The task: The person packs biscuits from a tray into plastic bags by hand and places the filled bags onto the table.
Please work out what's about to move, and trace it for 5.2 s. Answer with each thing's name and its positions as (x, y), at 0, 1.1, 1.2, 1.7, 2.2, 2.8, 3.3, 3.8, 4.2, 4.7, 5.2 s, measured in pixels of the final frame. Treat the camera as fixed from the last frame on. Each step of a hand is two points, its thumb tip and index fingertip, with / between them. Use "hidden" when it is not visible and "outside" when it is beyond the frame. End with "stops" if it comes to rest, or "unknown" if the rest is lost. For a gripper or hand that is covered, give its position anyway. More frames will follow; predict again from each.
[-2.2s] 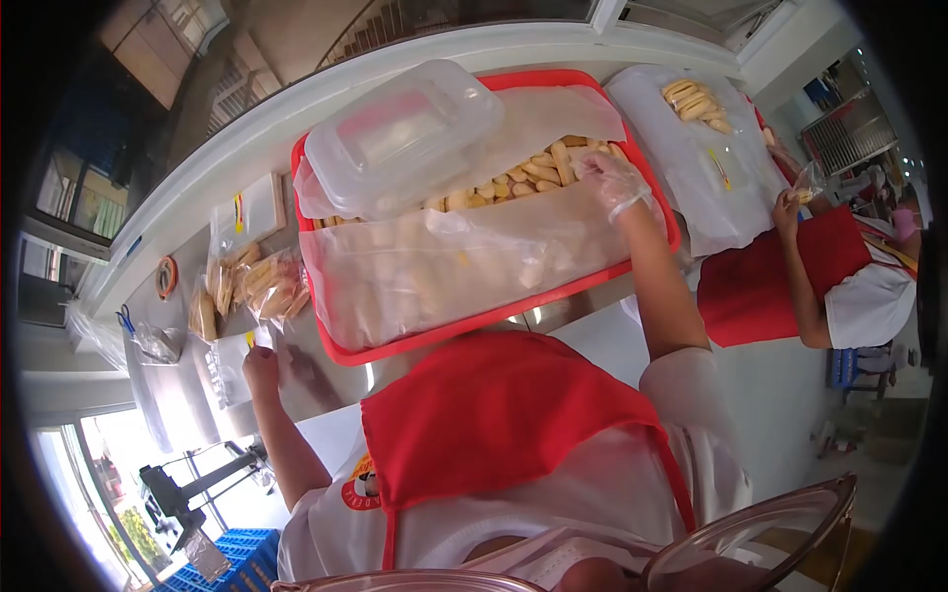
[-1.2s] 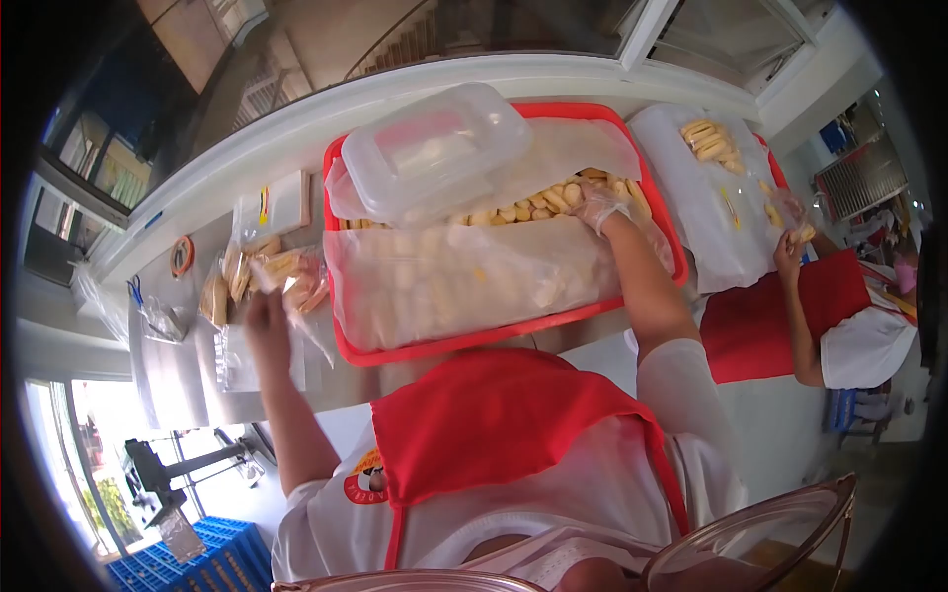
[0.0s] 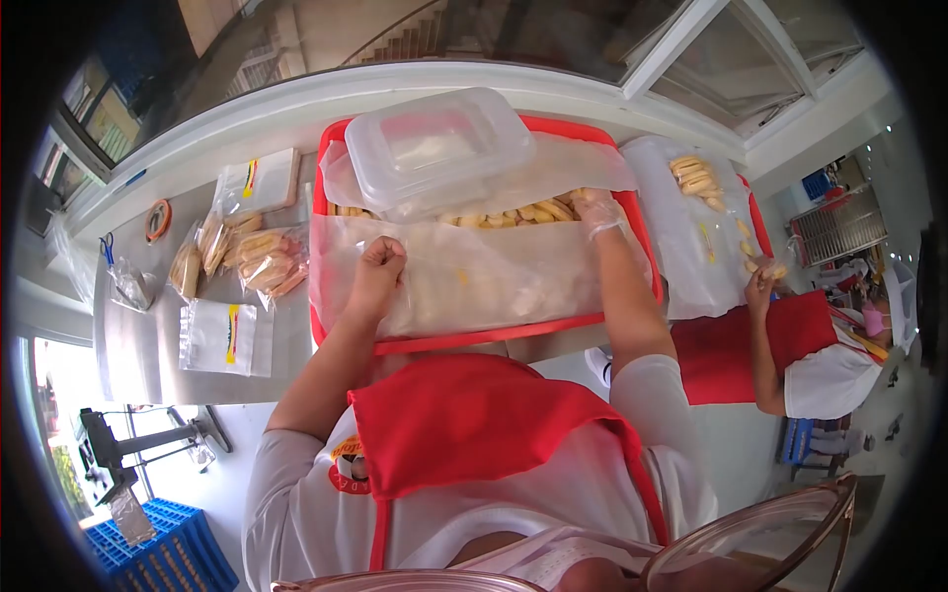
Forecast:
clear plastic bag: (391, 289) (423, 273) (422, 276) (420, 276) (422, 275) (438, 267) (428, 280) (417, 278) (399, 245) (393, 243) (386, 241)
bunch of long golden biscuits: (575, 200) (548, 278) (540, 273) (534, 277) (511, 291) (481, 295) (472, 306) (473, 292) (490, 270) (449, 268) (439, 268)
left hand: (404, 258)/(401, 254) (412, 261)/(412, 246) (412, 262)/(412, 248) (413, 263)/(412, 249) (415, 264)/(412, 248) (447, 308)/(450, 303) (423, 272)/(421, 259) (410, 260)/(404, 265) (430, 262)/(428, 257) (417, 249)/(423, 255) (419, 259)/(420, 267)
right hand: (564, 197)/(581, 164) (553, 280)/(547, 253) (545, 280)/(544, 248) (546, 283)/(558, 266) (532, 297)/(532, 278) (484, 299)/(498, 277) (480, 321)/(484, 297) (484, 320)/(472, 292) (502, 294)/(497, 262) (461, 293)/(453, 276) (447, 293)/(437, 270)

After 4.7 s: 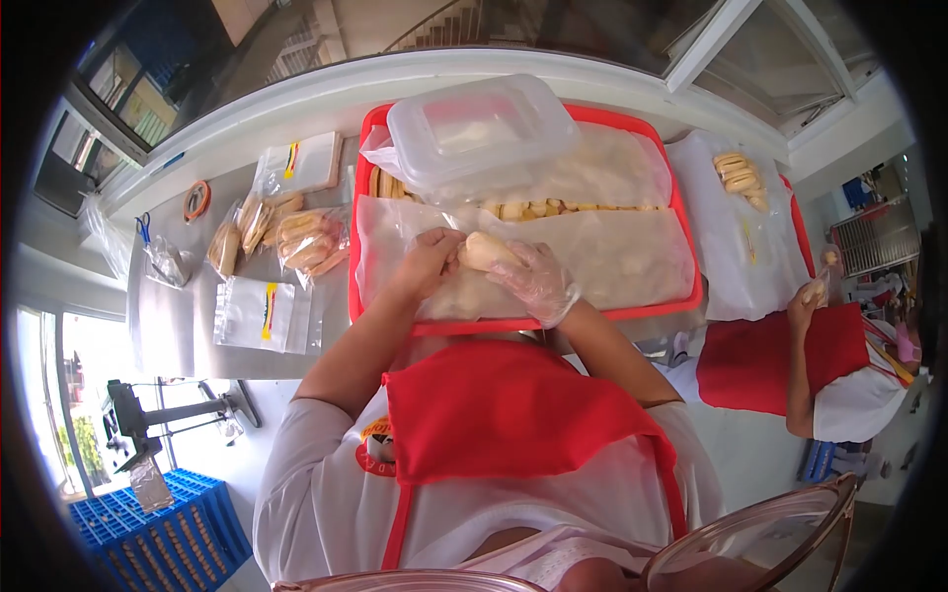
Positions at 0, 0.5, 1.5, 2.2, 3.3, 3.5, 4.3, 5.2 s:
clear plastic bag: (434, 226) (427, 224) (456, 228) (450, 236) (441, 244) (444, 238) stops
bunch of long golden biscuits: (490, 253) (480, 253) (450, 227) (439, 246) (446, 253) (448, 245) (432, 240) (426, 236)
left hand: (458, 234)/(464, 240) (459, 243)/(461, 251) (511, 284)/(516, 276) (425, 221)/(441, 211) (427, 223)/(438, 209) (435, 227)/(439, 212) (413, 216)/(444, 206) (413, 223)/(433, 209)
right hand: (501, 279)/(493, 261) (486, 279)/(478, 255) (476, 264)/(469, 227) (470, 278)/(459, 251) (464, 280)/(458, 246) (462, 281)/(461, 241) (463, 260)/(455, 228) (590, 179)/(599, 154)

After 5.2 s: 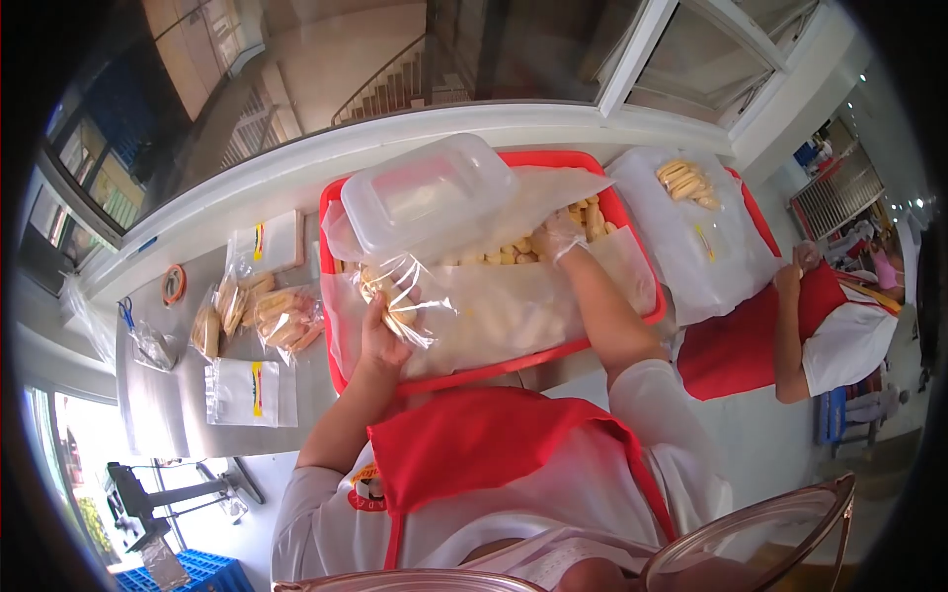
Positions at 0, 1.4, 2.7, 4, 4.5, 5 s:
bunch of long golden biscuits: hidden (523, 250) (582, 279) (580, 248) (460, 297) (439, 271)
left hand: (377, 293)/(394, 277) (379, 293)/(396, 277) (383, 292)/(400, 280) (376, 294)/(390, 278) (384, 296)/(386, 275) (397, 290)/(407, 270)
right hand: (537, 221)/(542, 195) (513, 232)/(528, 203) (595, 301)/(599, 280) (584, 267)/(594, 246) (472, 326)/(479, 291) (472, 294)/(477, 260)

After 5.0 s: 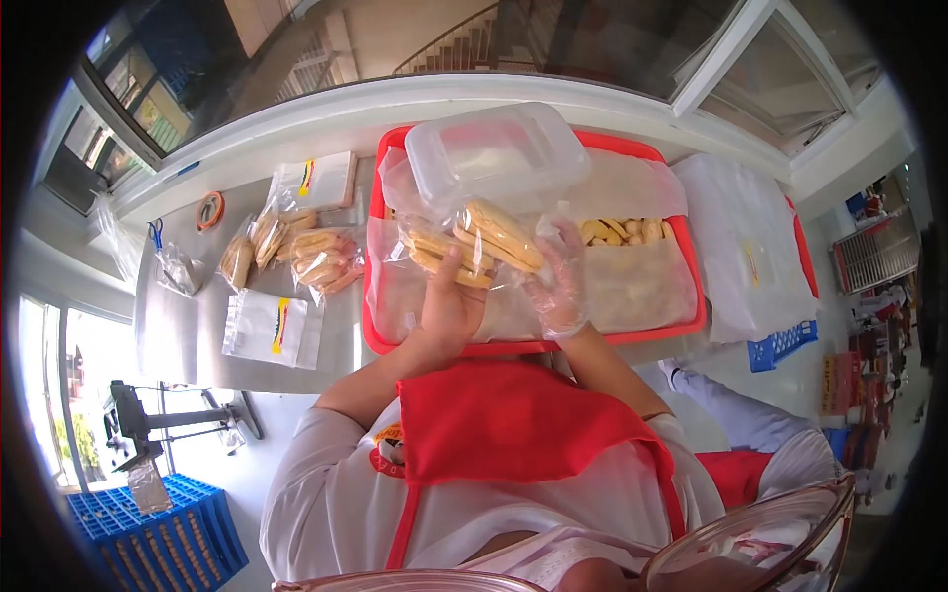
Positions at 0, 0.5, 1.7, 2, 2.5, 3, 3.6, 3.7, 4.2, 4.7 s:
clear plastic bag: (471, 244) (493, 246) (477, 300) (481, 326) (308, 277) (313, 245) (303, 246) stops
bunch of long golden biscuits: (446, 256) (483, 266) (481, 321) (494, 343) (308, 298) (308, 278) (309, 259) stops
bunch of long golden biscuits: (499, 235) (501, 225) (475, 283) (470, 316) (307, 257) (303, 244) (300, 232) stops
left hand: (455, 247)/(467, 228) (388, 269)/(446, 237) (449, 310)/(440, 262) (472, 356)/(465, 293) (323, 277)/(322, 248) (336, 241)/(322, 209) (327, 334)/(311, 320) (317, 328)/(305, 317) (310, 327)/(303, 323) (307, 328)/(300, 337)
right hand: (529, 266)/(543, 232) (541, 246)/(544, 215) (519, 285)/(516, 279) (499, 301)/(497, 296) (488, 308)/(487, 296) (582, 285)/(584, 270) (628, 270)/(624, 267) stops

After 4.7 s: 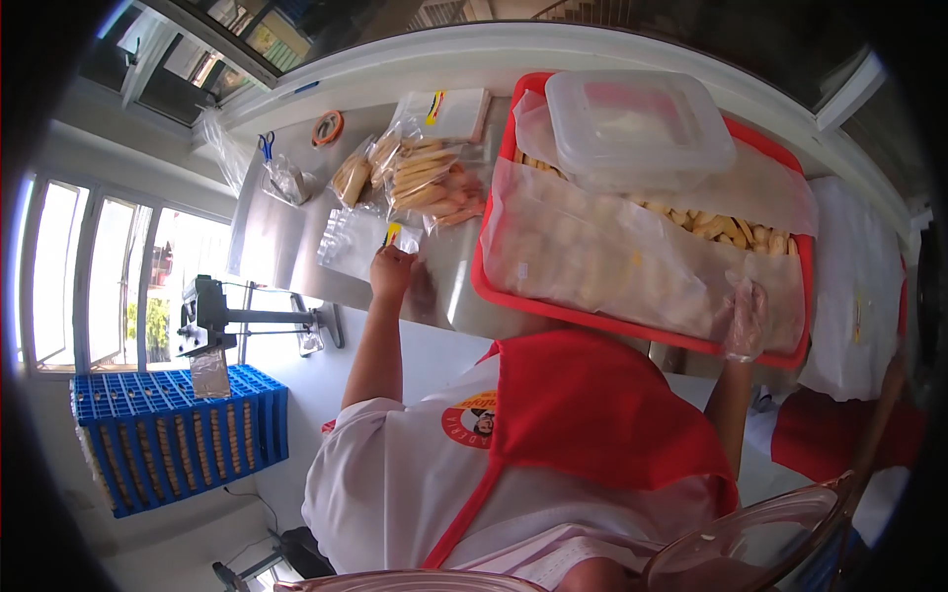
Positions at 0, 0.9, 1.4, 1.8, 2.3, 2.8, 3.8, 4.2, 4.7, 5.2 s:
clear plastic bag: (373, 244) (624, 265) (603, 254) (604, 254) (608, 251) (629, 253) (610, 242) (614, 244) (622, 242) (647, 231)
bunch of long golden biscuits: hidden hidden hidden hidden (725, 245) (722, 283) (702, 246) (688, 241) (652, 274) (672, 260)
left hand: (412, 255)/(403, 262) (610, 256)/(598, 254) (604, 257)/(623, 259) (599, 252)/(614, 251) (599, 243)/(612, 231) (606, 250)/(622, 238) (594, 218)/(615, 207) (599, 232)/(618, 221) (610, 228)/(634, 222) (642, 259)/(676, 233)
right hand: (748, 286)/(741, 281) (632, 270)/(640, 266) (718, 215)/(719, 193) (714, 198)/(714, 173) (745, 275)/(742, 245) (740, 290)/(738, 279) (709, 242)/(713, 225) (685, 253)/(700, 228) (660, 300)/(655, 268) (685, 274)/(687, 248)

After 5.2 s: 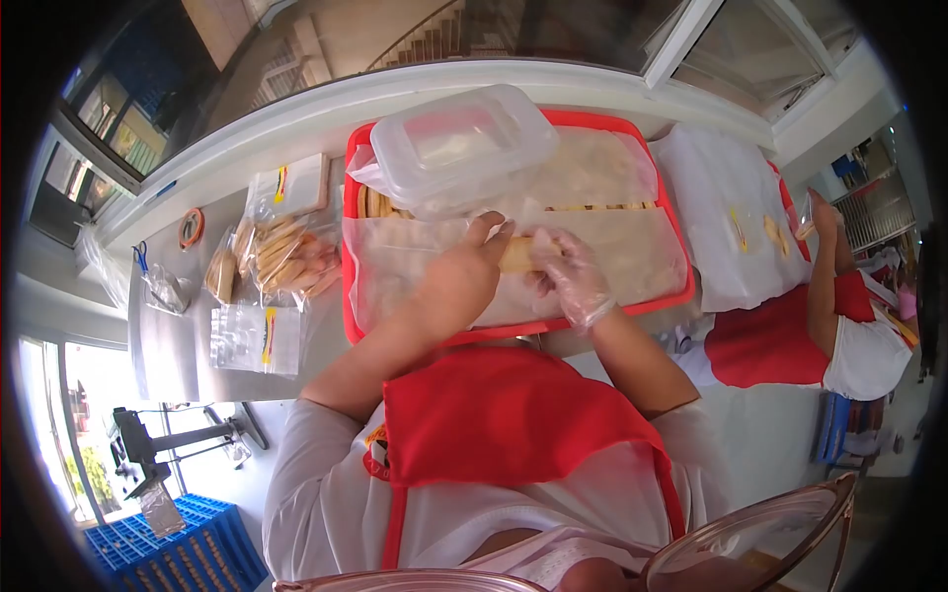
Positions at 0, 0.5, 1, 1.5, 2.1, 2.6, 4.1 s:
clear plastic bag: (474, 237) (499, 227) (529, 243) (628, 268) (546, 241) (463, 226) (426, 237)
bunch of long golden biscuits: (517, 255) (527, 251) (584, 244) (553, 248) (526, 252) (458, 254) (417, 255)
left hand: (485, 264)/(510, 229) (501, 241)/(526, 189) (503, 244)/(523, 221) (636, 270)/(678, 251) (623, 275)/(656, 252) (445, 225)/(450, 210) (392, 234)/(422, 231)
right hand: (532, 262)/(528, 238) (558, 295)/(550, 279) (614, 277)/(609, 250) (678, 327)/(665, 299) (581, 295)/(585, 262) (493, 293)/(482, 271) (584, 179)/(591, 166)

